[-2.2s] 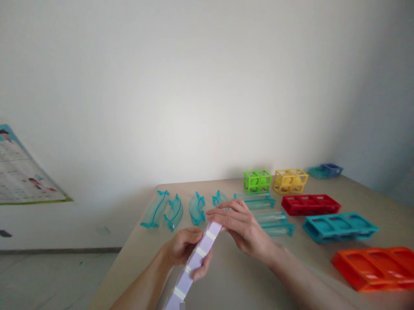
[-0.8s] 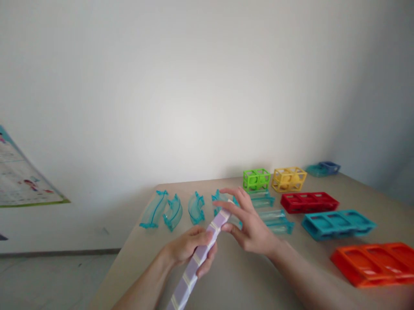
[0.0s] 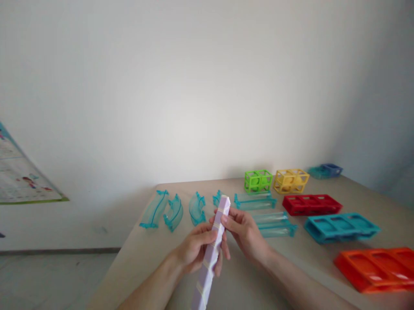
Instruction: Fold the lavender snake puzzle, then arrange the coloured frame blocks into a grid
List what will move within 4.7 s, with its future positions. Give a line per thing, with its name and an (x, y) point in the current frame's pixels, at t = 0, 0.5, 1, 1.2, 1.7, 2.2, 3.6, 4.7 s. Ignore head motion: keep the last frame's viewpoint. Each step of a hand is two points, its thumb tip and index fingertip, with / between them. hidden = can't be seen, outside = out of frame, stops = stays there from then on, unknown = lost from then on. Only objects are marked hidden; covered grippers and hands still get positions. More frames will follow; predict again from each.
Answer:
lavender snake puzzle: (212, 254) (213, 261) (213, 264) (211, 264) (214, 262) (235, 269) (239, 287) (236, 287)
left hand: (216, 230)/(225, 240) (222, 226)/(229, 230) (225, 226)/(228, 227) (217, 220)/(220, 223) (203, 212)/(209, 210) (203, 219)/(210, 215) (210, 224)/(205, 235) (206, 224)/(203, 240)
right hand: (221, 216)/(215, 218) (220, 218)/(220, 214) (218, 225)/(222, 232) (215, 226)/(222, 227) (212, 226)/(204, 234) (211, 228)/(201, 235) (209, 241)/(215, 259) (207, 241)/(211, 257)

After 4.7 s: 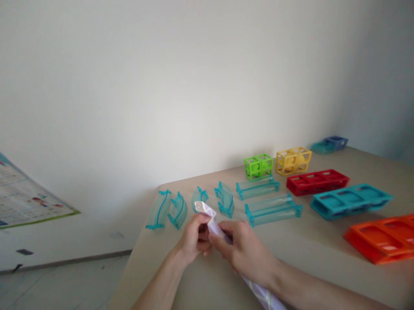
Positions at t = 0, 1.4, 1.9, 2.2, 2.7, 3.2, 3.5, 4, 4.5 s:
lavender snake puzzle: (245, 276) (248, 271) (253, 281) (260, 279) (231, 243) (191, 182) (180, 184) (199, 177) (196, 164)
left hand: (209, 218)/(207, 233) (201, 208)/(206, 211) (205, 237)/(204, 235) (215, 223)/(209, 226) (186, 217)/(198, 198) (169, 170)/(182, 172) (179, 177)/(188, 177) (180, 176)/(185, 175) (174, 158)/(189, 163)
right hand: (210, 235)/(217, 249) (213, 235)/(219, 248) (211, 252)/(225, 265) (219, 235)/(227, 245) (215, 214)/(209, 233) (179, 180)/(191, 199) (183, 176)/(200, 199) (192, 184)/(197, 189) (199, 174)/(190, 165)

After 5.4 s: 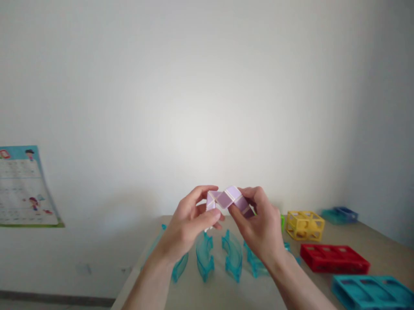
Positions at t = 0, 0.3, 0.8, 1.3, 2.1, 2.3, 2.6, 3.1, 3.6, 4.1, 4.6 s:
lavender snake puzzle: (237, 199) (237, 198) (234, 230) (233, 226) (233, 221) (231, 221) (236, 235) (238, 244) (230, 205) (230, 208) (230, 212)
left hand: (224, 209)/(221, 191) (217, 208)/(223, 194) (210, 221)/(217, 215) (212, 219)/(218, 215) (211, 215)/(215, 204) (212, 209)/(215, 204) (215, 217)/(220, 226) (218, 228)/(217, 242) (215, 203)/(214, 192) (218, 204)/(223, 196) (218, 197)/(222, 199)
right hand: (231, 203)/(237, 197) (232, 204)/(237, 194) (238, 236)/(226, 233) (232, 240)/(218, 221) (227, 230)/(231, 233) (225, 229)/(229, 234) (229, 240)/(230, 246) (229, 248)/(226, 255) (231, 207)/(228, 225) (223, 212)/(226, 224) (221, 216)/(224, 215)

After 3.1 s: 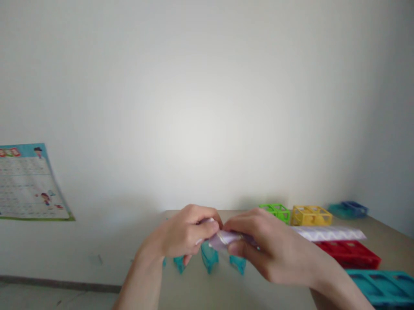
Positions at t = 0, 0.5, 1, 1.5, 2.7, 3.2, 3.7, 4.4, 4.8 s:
lavender snake puzzle: (243, 239) (234, 199) (234, 203) (234, 206) (279, 249) (302, 255) (295, 267) (292, 261) (290, 267)
left hand: (221, 222)/(221, 237) (218, 197)/(217, 186) (221, 199)/(226, 191) (221, 191)/(225, 194) (214, 262)/(216, 247) (211, 248)/(208, 236) (212, 246)/(213, 238) (216, 265)/(216, 250) (217, 265)/(214, 253)
right hand: (233, 243)/(230, 249) (235, 201)/(232, 219) (227, 206)/(229, 218) (224, 211)/(228, 209) (227, 268)/(228, 262) (225, 250)/(227, 248) (228, 250)/(221, 244) (231, 260)/(231, 261) (229, 262)/(228, 262)

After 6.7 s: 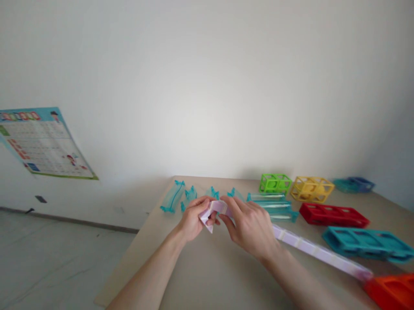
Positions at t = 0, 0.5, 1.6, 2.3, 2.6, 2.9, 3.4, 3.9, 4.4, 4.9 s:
lavender snake puzzle: (279, 233) (274, 239) (267, 231) (262, 223) (240, 225) (232, 215) (232, 209) (242, 212) (243, 219) (236, 218)
left hand: (210, 200)/(216, 203) (216, 204)/(213, 214) (203, 230)/(203, 227) (201, 199)/(212, 214) (198, 199)/(212, 213) (197, 194)/(214, 203) (212, 207)/(218, 201) (211, 202)/(218, 203) (208, 202)/(215, 200) (206, 199)/(216, 197)
right hand: (223, 212)/(223, 204) (219, 215)/(220, 211) (219, 239)/(222, 243) (222, 220)/(221, 227) (225, 219)/(223, 228) (224, 219)/(222, 210) (224, 214)/(221, 202) (226, 208)/(224, 193) (232, 210)/(219, 192) (230, 213)/(220, 194)

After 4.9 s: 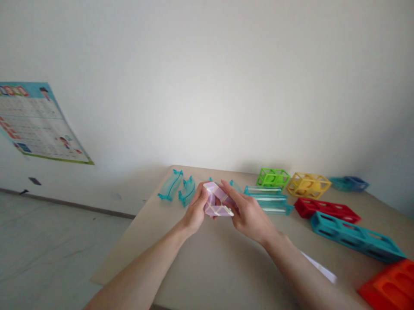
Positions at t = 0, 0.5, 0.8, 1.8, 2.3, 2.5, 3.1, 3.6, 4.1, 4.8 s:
lavender snake puzzle: (234, 208) (228, 210) (228, 206) (226, 218) (226, 225) (227, 227) (230, 231) (227, 218) (230, 232) (227, 206)
left hand: (206, 189)/(215, 188) (205, 188)/(213, 195) (200, 185)/(211, 192) (193, 190)/(211, 199) (192, 194)/(209, 203) (192, 198)/(206, 205) (199, 206)/(195, 214) (213, 199)/(211, 212) (211, 207)/(215, 213) (216, 201)/(215, 194)
right hand: (228, 203)/(219, 185) (220, 210)/(215, 205) (219, 207)/(216, 203) (216, 206)/(217, 215) (216, 209)/(222, 226) (216, 211)/(222, 227) (222, 224)/(225, 232) (221, 211)/(227, 225) (218, 218)/(220, 234) (219, 206)/(219, 210)

